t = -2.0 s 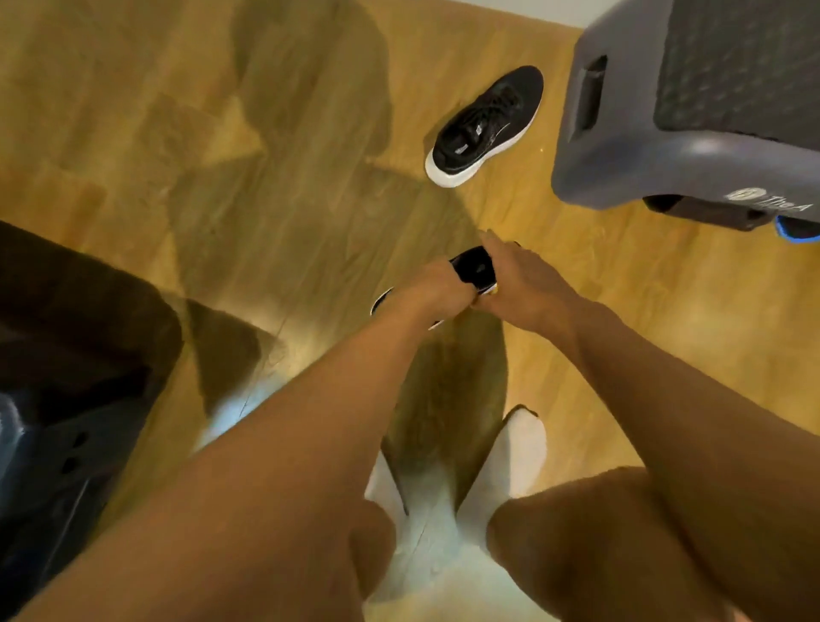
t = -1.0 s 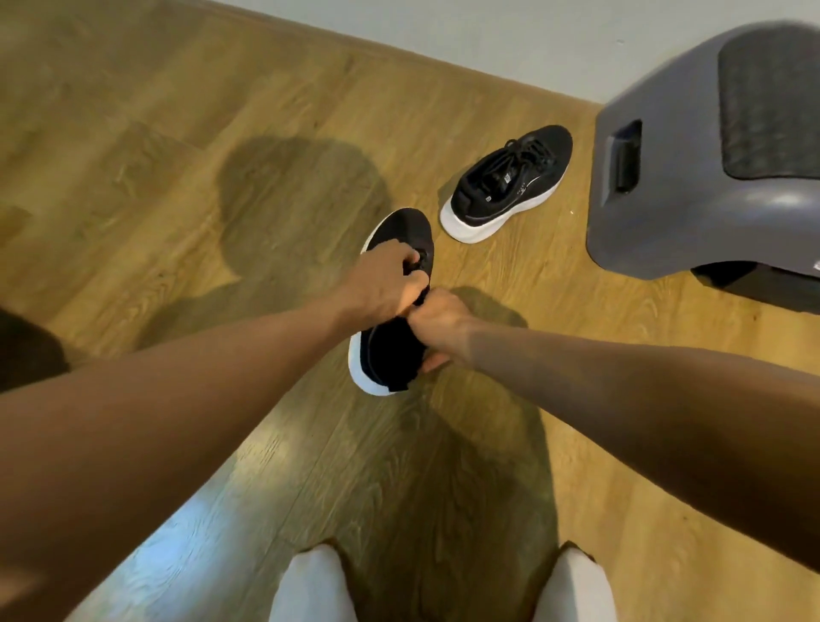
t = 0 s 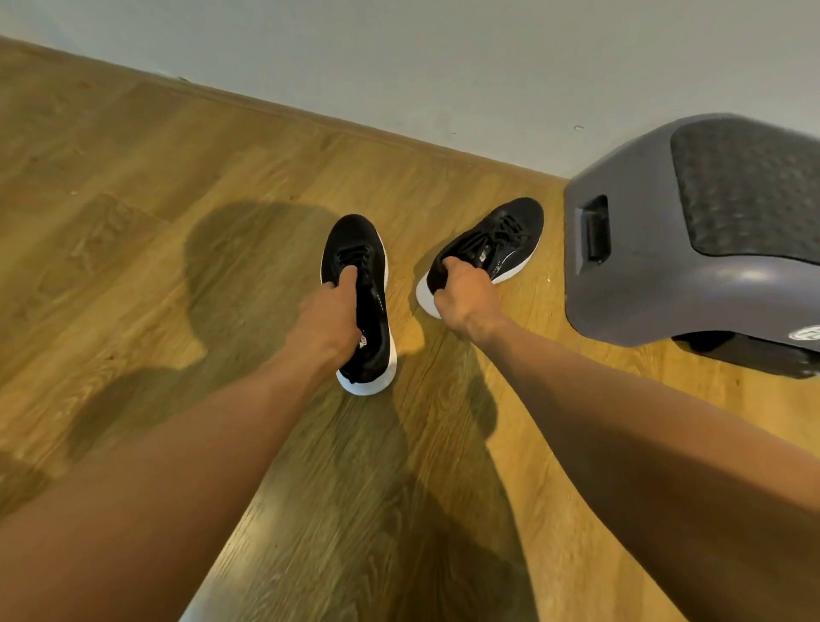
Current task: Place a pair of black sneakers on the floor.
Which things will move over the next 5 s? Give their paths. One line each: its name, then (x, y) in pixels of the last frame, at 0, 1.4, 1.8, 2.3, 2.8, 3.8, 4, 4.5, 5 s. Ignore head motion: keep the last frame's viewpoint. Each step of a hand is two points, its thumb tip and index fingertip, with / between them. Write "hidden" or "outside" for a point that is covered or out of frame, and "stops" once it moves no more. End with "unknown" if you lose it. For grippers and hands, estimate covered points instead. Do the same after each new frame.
black sneaker with white sole: (359, 303) (352, 313) (370, 318) (407, 402) hidden hidden hidden hidden hidden
black sneaker with white sole: (487, 253) (448, 326) (448, 322) (529, 408) hidden hidden hidden hidden hidden
left hand: (349, 320)/(355, 268) (314, 320)/(327, 291) (410, 412)/(391, 379) (472, 416)/(448, 401) unknown
right hand: (443, 293)/(444, 272) (475, 368)/(465, 378) (443, 402)/(447, 373) (515, 355)/(531, 352) unknown

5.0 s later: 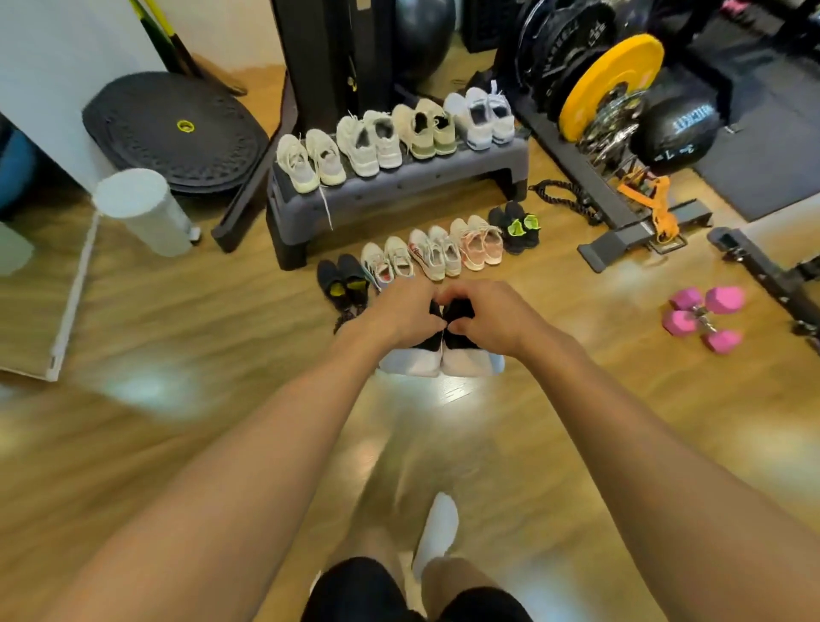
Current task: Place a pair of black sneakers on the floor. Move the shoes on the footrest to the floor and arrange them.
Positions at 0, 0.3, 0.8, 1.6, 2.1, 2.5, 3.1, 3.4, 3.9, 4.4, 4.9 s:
black sneaker with white sole: (413, 350) (437, 319) (422, 299) (409, 319) (403, 324) (399, 315) stops
black sneaker with white sole: (469, 349) (476, 322) (452, 297) (430, 316) stops
left hand: (444, 318)/(438, 309) (453, 299)/(449, 285) (435, 308)/(434, 302) (426, 346)/(426, 334) (423, 349)/(420, 341) (414, 293)/(412, 293) (329, 164)/(318, 157) (314, 171)/(302, 161) (303, 177)/(304, 173) (311, 174)/(304, 171) (374, 156)/(370, 150)
right hand: (451, 326)/(436, 301) (465, 289)/(451, 271) (445, 299)/(443, 297) (441, 329)/(434, 326) (438, 336)/(429, 333) (415, 289)/(413, 288) (332, 154)/(333, 148) (314, 153)/(317, 145) (317, 163)/(316, 161) (320, 163)/(318, 161) (378, 148)/(377, 139)

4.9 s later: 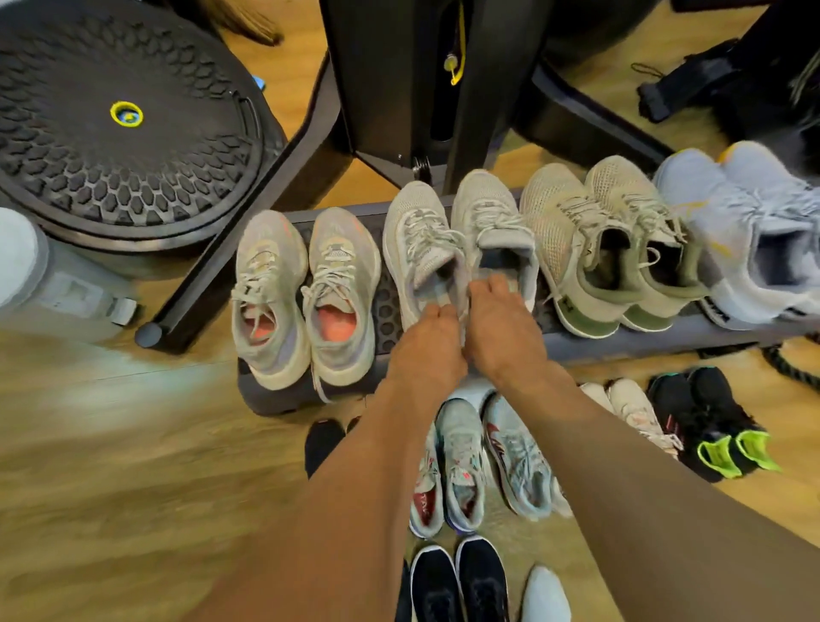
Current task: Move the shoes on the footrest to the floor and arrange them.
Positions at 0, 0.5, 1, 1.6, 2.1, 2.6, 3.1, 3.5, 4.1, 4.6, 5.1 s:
chunky white sneaker: (425, 263) (426, 269) (434, 259) (435, 279) (435, 279) (435, 279) (435, 279) (435, 279) hidden hidden hidden
chunky white sneaker: (495, 250) (495, 262) (500, 266) (503, 276) (503, 276) (503, 276) (503, 276) (503, 276) hidden hidden hidden
olive knit sneaker: (575, 249) (575, 249) (575, 249) (559, 242) (545, 248) (505, 263) (505, 263) (505, 263) (505, 263) hidden hidden
olive knit sneaker: (644, 241) (644, 241) (644, 241) (632, 235) (617, 238) (578, 254) (578, 254) (578, 254) (578, 254) hidden hidden
light blue sneaker: (724, 237) (724, 237) (724, 237) (724, 237) (724, 237) (710, 223) (691, 235) (711, 233) (718, 297) hidden hidden
light blue sneaker: (784, 221) (784, 221) (784, 221) (784, 221) (784, 221) (792, 207) (765, 220) (786, 220) (782, 291) hidden hidden
black shoe with neon green collar: (689, 423) (689, 423) (689, 423) (689, 423) (689, 423) (689, 423) (689, 423) (689, 423) (695, 420) (655, 402) (668, 408)
black shoe with neon green collar: (734, 418) (734, 418) (734, 418) (734, 418) (734, 418) (734, 418) (734, 418) (734, 418) (743, 416) (707, 402) (726, 421)
left hand: (461, 350)/(454, 317) (454, 341)/(456, 328) (486, 317)/(473, 297) (607, 311)/(604, 285) (616, 319)/(613, 303) outside (798, 306)/(783, 291) (808, 317)/(796, 277) (794, 487)/(767, 465) (735, 469)/(713, 446) (723, 474)/(711, 458)
right hand: (475, 328)/(478, 295) (503, 332)/(491, 306) (530, 309)/(518, 282) (683, 305)/(660, 282) (693, 301)/(660, 286) outside outside/(817, 276) outside (787, 475)/(775, 454) (739, 443)/(733, 429) (753, 464)/(739, 445)

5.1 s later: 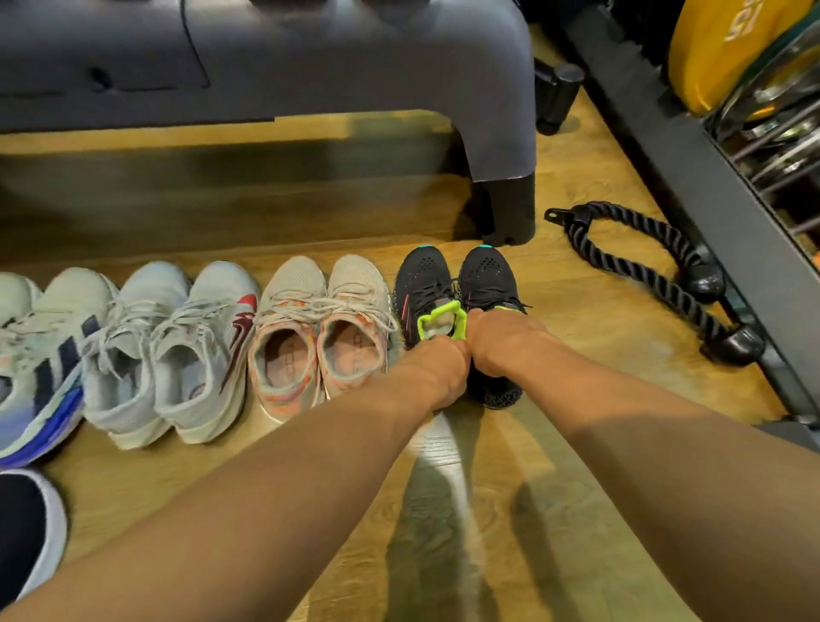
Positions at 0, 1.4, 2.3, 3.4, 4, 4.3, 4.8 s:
cream and peach sneaker: (288, 336) (291, 348) (306, 336) stops
white sneaker with red logo: (131, 353) (131, 353) (148, 350) (166, 349) stops
white sneaker with red logo: (208, 349) (196, 330) (213, 333) (228, 341) stops
white sneaker with purple heel: (49, 363) (49, 363) (49, 363) (61, 353) (71, 349) stops
left hand: (453, 369)/(451, 355) (244, 376)/(237, 356) (133, 416)/(128, 379) outside outside outside outside
right hand: (485, 343)/(482, 325) (241, 364)/(237, 339) (162, 416)/(179, 394) outside outside outside outside

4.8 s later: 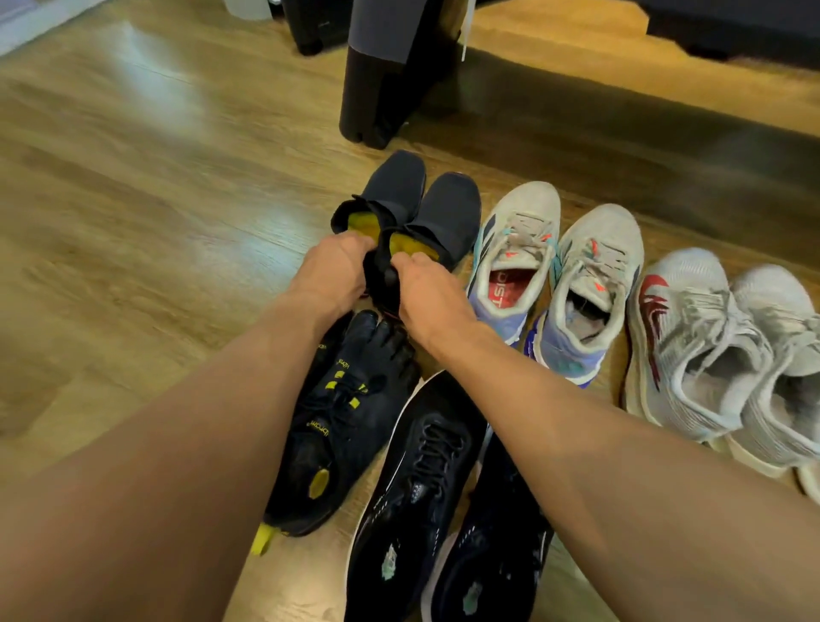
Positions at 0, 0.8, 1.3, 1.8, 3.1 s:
black five-finger shoe: hidden (284, 366) (265, 383) (274, 386) (256, 426)
black five-finger shoe: (340, 417) (347, 399) (348, 404) (346, 409) (330, 440)
black sneaker with white sole: (493, 539) (493, 539) (493, 539) (493, 539) (517, 546)
black slip-on with yellow insole: (378, 212) (372, 234) stops
left hand: (350, 263)/(370, 249) (259, 453)/(251, 409) (241, 465)/(241, 459) (248, 461)/(257, 457) (384, 522)/(395, 440)
right hand: (414, 293)/(397, 262) (255, 533)/(277, 473) (281, 513)/(270, 495) (278, 533)/(271, 495) (479, 579)/(448, 549)

